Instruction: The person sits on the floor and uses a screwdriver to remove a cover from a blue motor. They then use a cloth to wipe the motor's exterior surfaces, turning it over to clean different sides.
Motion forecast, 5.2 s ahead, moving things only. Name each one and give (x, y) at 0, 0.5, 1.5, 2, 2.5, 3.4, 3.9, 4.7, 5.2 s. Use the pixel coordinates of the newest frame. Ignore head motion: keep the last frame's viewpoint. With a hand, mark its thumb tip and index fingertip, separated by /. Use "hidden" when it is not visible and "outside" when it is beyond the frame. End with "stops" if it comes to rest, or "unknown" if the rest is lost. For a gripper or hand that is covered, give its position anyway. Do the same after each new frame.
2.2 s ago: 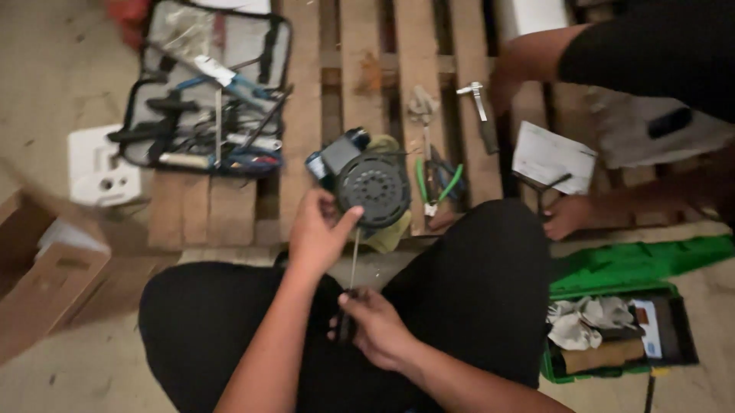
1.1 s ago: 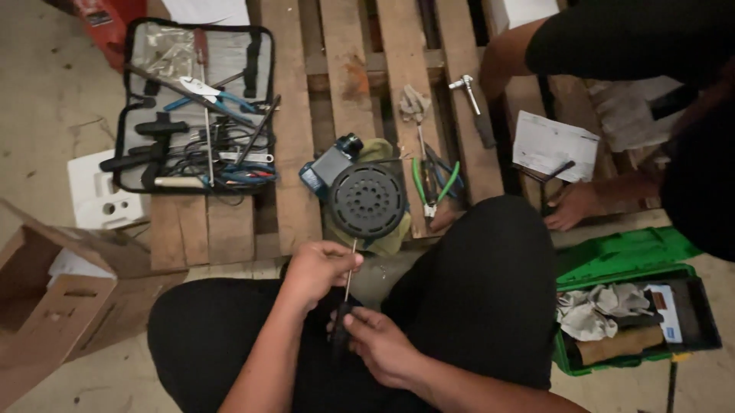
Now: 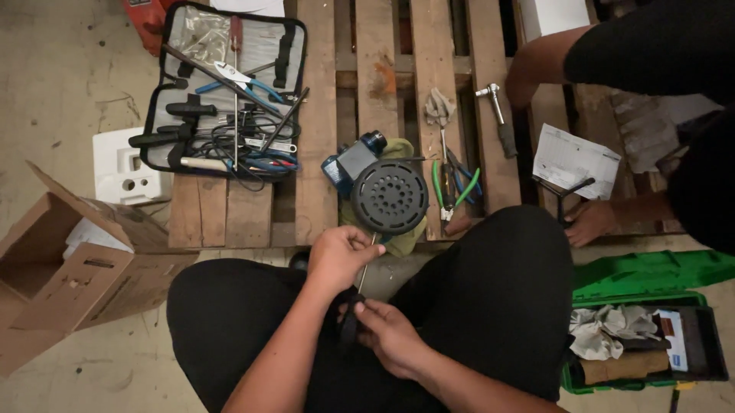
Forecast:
black-handled screwdriver: (356, 303) (358, 302) (366, 295) (366, 296) (362, 300) (367, 309) (504, 311) (435, 267) (447, 245)
black Y-shaped socket wrench: (562, 194) (562, 194) (562, 194) (562, 194) (562, 194) (562, 194) (562, 194) (571, 199) (581, 188)
left hand: (379, 252)/(367, 255) (376, 246)/(367, 249) (381, 244)/(372, 246) (381, 241)/(368, 246) (350, 224)/(347, 212) (431, 203)/(406, 156) (441, 224)/(413, 173) (449, 260)/(458, 280) (452, 255)/(459, 274)
right hand: (361, 305)/(343, 309) (359, 307)/(348, 309) (339, 299)/(345, 311) (340, 303)/(345, 298) (346, 296)/(350, 308) (347, 313)/(347, 331) (496, 335)/(492, 324) (571, 204)/(585, 204) (578, 202)/(585, 202)

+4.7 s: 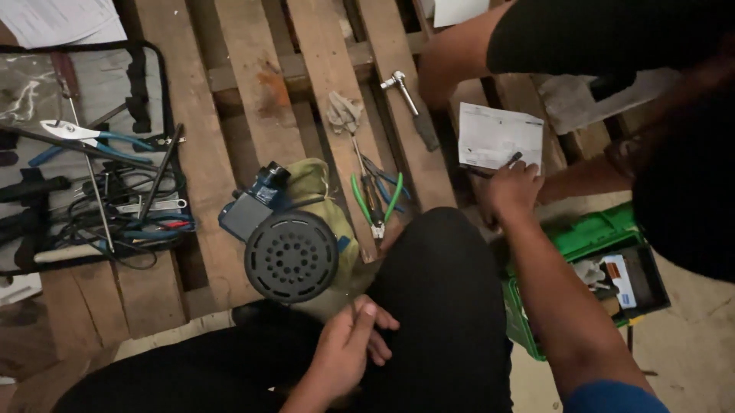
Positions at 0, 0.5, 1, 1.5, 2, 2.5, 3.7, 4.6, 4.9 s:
black-handled screwdriver: (355, 319) (365, 286) (351, 295) (334, 307) (311, 322) (288, 403) (308, 352) (238, 296) (236, 283)
black Y-shaped socket wrench: (496, 173) (503, 163) (338, 172) (27, 205) hidden hidden hidden hidden hidden
grey-green-handled screwdriver: hidden hidden hidden hidden hidden hidden (326, 70) (327, 37) (269, 28)
left hand: (368, 307)/(384, 326) (371, 300)/(383, 318) (360, 392)/(363, 402) unknown
right hand: (497, 181)/(510, 177) (503, 181)/(509, 179) (351, 182)/(352, 159) (35, 231)/(50, 207) (317, 201)/(304, 184) (331, 383)/(316, 341) (343, 391)/(328, 351) (352, 65)/(346, 33) (284, 56)/(271, 43)

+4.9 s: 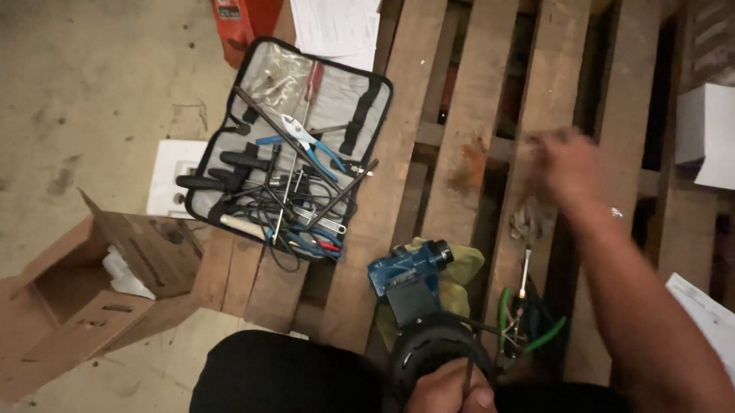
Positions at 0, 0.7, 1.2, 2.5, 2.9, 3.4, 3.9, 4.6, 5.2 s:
blue motor pump with black fan cover: (425, 319) (425, 319) (425, 319) (425, 319) (425, 319) (452, 342) (457, 362) outside (454, 397)
black-handled screwdriver: (467, 381) (484, 393) outside outside outside outside (637, 302) (297, 265) (274, 214)
grey-green-handled screwdriver: (549, 140) (447, 234) stops
ratchet wrench: (616, 215) (616, 215) (622, 253) (601, 358) (631, 384) stops
left hand: (487, 391)/(480, 411) (496, 388)/(502, 411) (503, 406)/outside (394, 381)/(418, 359) outside outside/(446, 341) (471, 389)/(450, 348) (317, 267)/(298, 254) (278, 224)/(253, 210)
right hand: (541, 162)/(533, 147) (503, 214)/(506, 198) (627, 281)/(629, 277) (597, 381)/(615, 367) outside (602, 411)/(608, 407) (635, 317)/(640, 304) (542, 412)/(543, 375) outside/(470, 362)

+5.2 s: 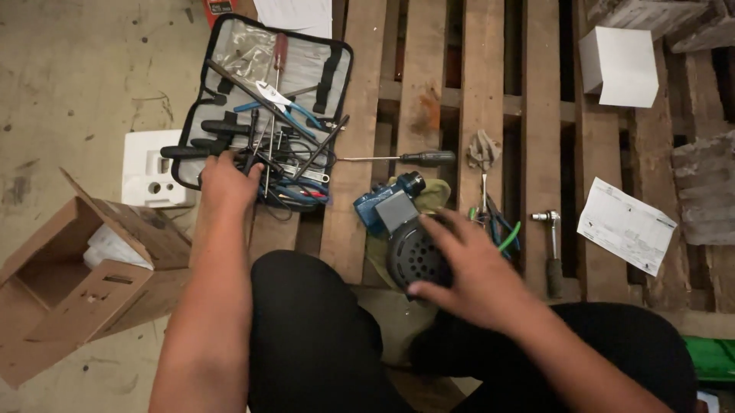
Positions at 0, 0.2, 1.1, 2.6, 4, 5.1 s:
blue motor pump with black fan cover: (408, 233) (409, 231) (414, 247) (428, 214) (418, 225) (421, 221)
small beige rag: (482, 150) (482, 150) (482, 150) (467, 142) (491, 232) (475, 217)
left hand: (258, 167)/(235, 159) (262, 168)/(233, 155) (397, 213)/(373, 217) (411, 207)/(376, 181) (403, 201)/(370, 185) (395, 197)/(363, 182)
right hand: (414, 292)/(419, 214) (398, 301)/(406, 210) (434, 324)/(427, 243) (465, 155)/(471, 146) (494, 235)/(489, 230) (482, 229)/(470, 231)

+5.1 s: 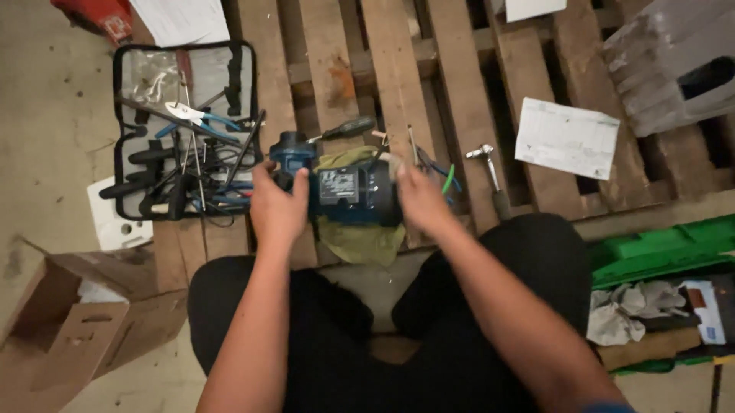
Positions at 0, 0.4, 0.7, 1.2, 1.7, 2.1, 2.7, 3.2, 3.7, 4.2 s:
blue motor pump with black fan cover: (338, 187) (331, 191) (325, 195) (319, 196) (319, 192) (321, 192) (316, 185) (327, 185) (332, 172) (338, 178)
small beige rag: (396, 169) (401, 162) (369, 154) (366, 165) (347, 162) (389, 177) (349, 157) (349, 223) (328, 228) hidden
left hand: (304, 171)/(273, 166) (277, 180)/(260, 170) (277, 179)/(258, 171) (280, 180)/(260, 172) (278, 180)/(258, 174) (281, 178)/(260, 173) (280, 175)/(259, 168) (296, 174)/(269, 165) (306, 172)/(277, 152) (317, 172)/(285, 149)
right hand: (399, 177)/(395, 184) (406, 168)/(404, 169) (378, 173)/(375, 166) (376, 176)/(373, 168) (366, 188)/(361, 178) (394, 167)/(393, 173) (371, 200)/(368, 162) (376, 237)/(366, 220) (349, 203)/(363, 200) (309, 231)/(329, 181)

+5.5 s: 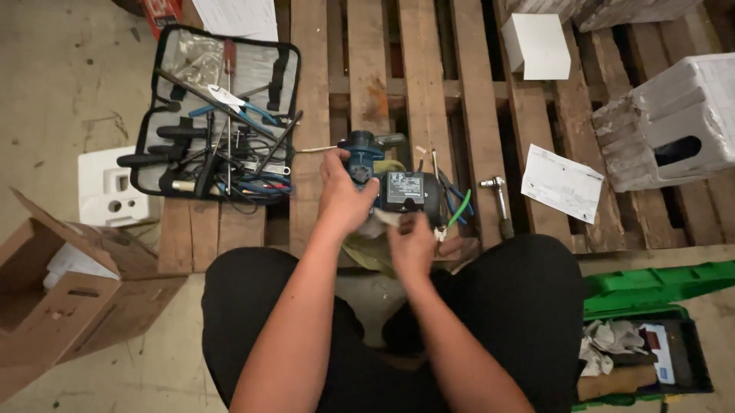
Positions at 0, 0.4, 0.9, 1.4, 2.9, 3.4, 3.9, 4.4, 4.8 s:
blue motor pump with black fan cover: (390, 184) (392, 188) (377, 187) (370, 177) (376, 218) (370, 235) (367, 233) (368, 238) (371, 239)
small beige rag: (386, 220) (394, 228) (414, 175) (390, 173) (474, 175) (393, 205) (396, 220) (450, 209) (404, 203)
left hand: (373, 180)/(346, 155) (375, 182)/(347, 157) (378, 191)/(345, 158) (377, 188)/(344, 157) (354, 238)/(328, 193) (355, 241)/(337, 201) (350, 241)/(332, 201) (340, 241)/(326, 207) (344, 241)/(330, 204)
right hand: (392, 230)/(403, 223) (406, 237)/(415, 230) (407, 201)/(406, 191) (385, 185)/(393, 170) (484, 174)/(481, 171) (399, 238)/(396, 211) (390, 249)/(401, 223) (467, 214)/(457, 223) (409, 217)/(406, 225)

